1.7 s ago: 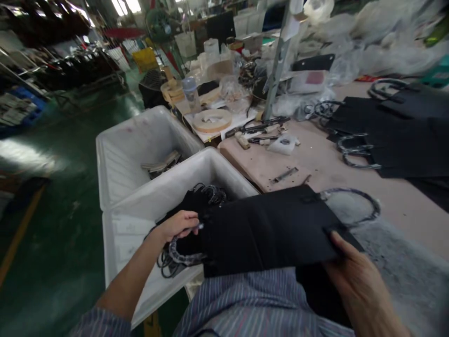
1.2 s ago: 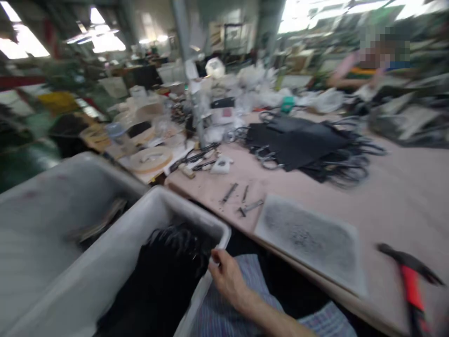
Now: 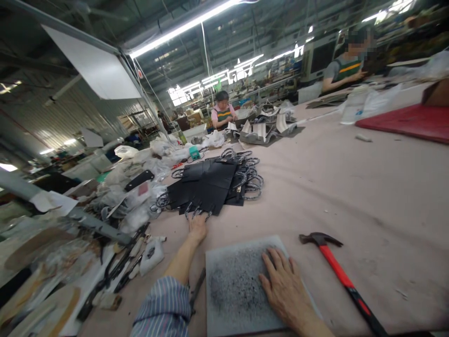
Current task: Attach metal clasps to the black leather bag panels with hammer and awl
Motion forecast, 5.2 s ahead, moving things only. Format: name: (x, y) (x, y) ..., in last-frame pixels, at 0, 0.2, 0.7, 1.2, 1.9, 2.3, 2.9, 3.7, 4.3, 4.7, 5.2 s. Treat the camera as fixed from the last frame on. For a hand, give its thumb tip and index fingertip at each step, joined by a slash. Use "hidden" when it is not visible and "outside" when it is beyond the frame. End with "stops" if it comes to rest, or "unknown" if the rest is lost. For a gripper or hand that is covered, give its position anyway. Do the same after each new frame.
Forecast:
black leather bag panel with handles: (212, 186) (214, 190) (226, 270) (221, 269) (235, 245) (236, 245) (233, 243) stops
wide two-pronged metal punch: (197, 288) (197, 288) (197, 288) (197, 288) (197, 288) (197, 288) (197, 288) (197, 288) (196, 285) (167, 287) (174, 295)
right hand: (264, 275)/(261, 256) (264, 275)/(261, 256) (308, 240)/(296, 243) (308, 281)/(313, 278) outside outside (254, 284)/(251, 265) stops

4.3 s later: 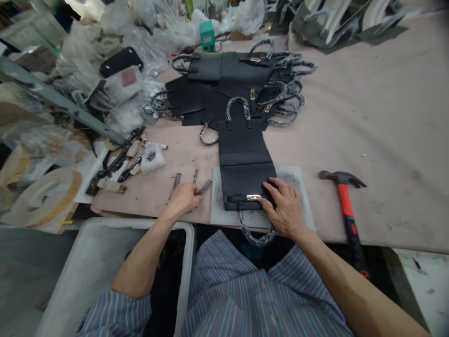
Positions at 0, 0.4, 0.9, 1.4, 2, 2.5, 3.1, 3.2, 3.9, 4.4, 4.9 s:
claw hammer with red and black handle: (349, 215) (349, 215) (349, 215) (349, 215) (349, 215) (349, 215) (349, 215) (349, 215) (349, 215) (349, 215) (360, 208)
wide two-pronged metal punch: (202, 189) (173, 186) (182, 193) (202, 193) (216, 197) (218, 199) (221, 201) (222, 202) (225, 196) (234, 193) (235, 195)
left hand: (199, 197)/(196, 198) (181, 188)/(179, 186) (190, 198)/(189, 193) (215, 198)/(214, 195) (228, 202)/(227, 197) (229, 203)/(229, 198) (230, 203)/(231, 200) (230, 204)/(231, 200) (231, 200)/(232, 198) (235, 198)/(236, 197) (234, 198)/(237, 196)
right hand: (262, 198)/(263, 184) (263, 198)/(263, 184) (262, 198)/(264, 184) (262, 198)/(263, 184) (262, 198)/(264, 183) (262, 198)/(264, 184) (263, 197)/(264, 183) (263, 197)/(264, 183) (263, 197)/(265, 183) (263, 197)/(265, 183) (326, 197)/(337, 185)

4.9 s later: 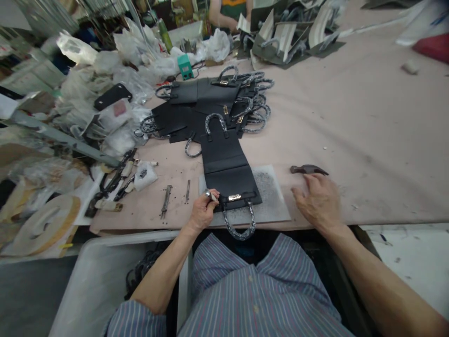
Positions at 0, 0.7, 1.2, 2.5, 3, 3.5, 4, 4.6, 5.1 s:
claw hammer with red and black handle: (321, 195) (297, 175) hidden (303, 201) stops
wide two-pronged metal punch: (211, 197) (214, 192) (213, 192) (201, 201) (214, 207) (208, 192) (231, 188) (229, 187) (234, 187)
left hand: (216, 201)/(218, 199) (216, 202)/(219, 200) (216, 202)/(219, 200) (213, 200)/(213, 199) (216, 200)/(215, 199) (222, 196)/(221, 193) (245, 191)/(243, 188) (243, 191)/(242, 188) (247, 192)/(246, 190)
right hand: (292, 189)/(300, 178) (285, 177)/(283, 190) unknown

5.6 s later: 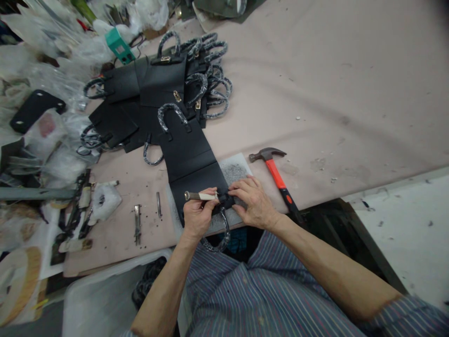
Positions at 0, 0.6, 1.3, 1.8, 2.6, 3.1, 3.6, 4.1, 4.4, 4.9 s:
claw hammer with red and black handle: (281, 186) (281, 186) (282, 189) (292, 175) (301, 180) (297, 174) (287, 173) (288, 186) stops
wide two-pronged metal punch: (201, 196) (202, 196) (214, 195) (215, 192) (217, 191) (216, 194) (216, 194) (213, 196) (180, 184) (153, 205)
left hand: (216, 199)/(216, 197) (216, 198)/(217, 195) (221, 200)/(223, 195) (221, 201)/(224, 197) (221, 201)/(224, 197) (220, 202)/(223, 198) (221, 202)/(224, 198) (220, 202)/(223, 198) (189, 180)/(196, 183) (161, 210)/(160, 219)
right hand: (235, 205)/(228, 197) (243, 201)/(235, 197) (271, 190)/(274, 179) (286, 191)/(289, 202) (289, 220)/(309, 231) (298, 195)/(302, 209) (288, 186)/(296, 198) (232, 203)/(225, 189) (227, 207)/(219, 194) (225, 206)/(220, 193)

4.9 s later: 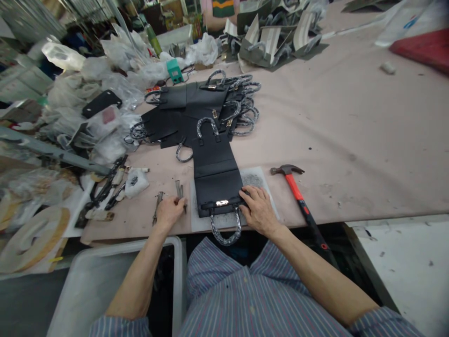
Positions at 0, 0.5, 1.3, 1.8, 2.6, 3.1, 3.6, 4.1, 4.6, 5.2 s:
narrow flat metal punch: (158, 206) (158, 206) (158, 206) (158, 206) (158, 206) (158, 205) (186, 188) (203, 196) (204, 197) (212, 199)
left hand: (183, 198)/(180, 206) (210, 206)/(208, 202) (196, 212)/(209, 213) (195, 215)/(208, 217) (179, 210)/(185, 203) (161, 216)/(154, 217) (198, 195)/(194, 193) (215, 199)/(211, 197) (216, 200)/(212, 198) (218, 202)/(220, 199)
right hand: (242, 205)/(238, 194) (239, 204)/(235, 197) (241, 203)/(237, 212) (243, 206)/(236, 213) (244, 207)/(232, 198) stops

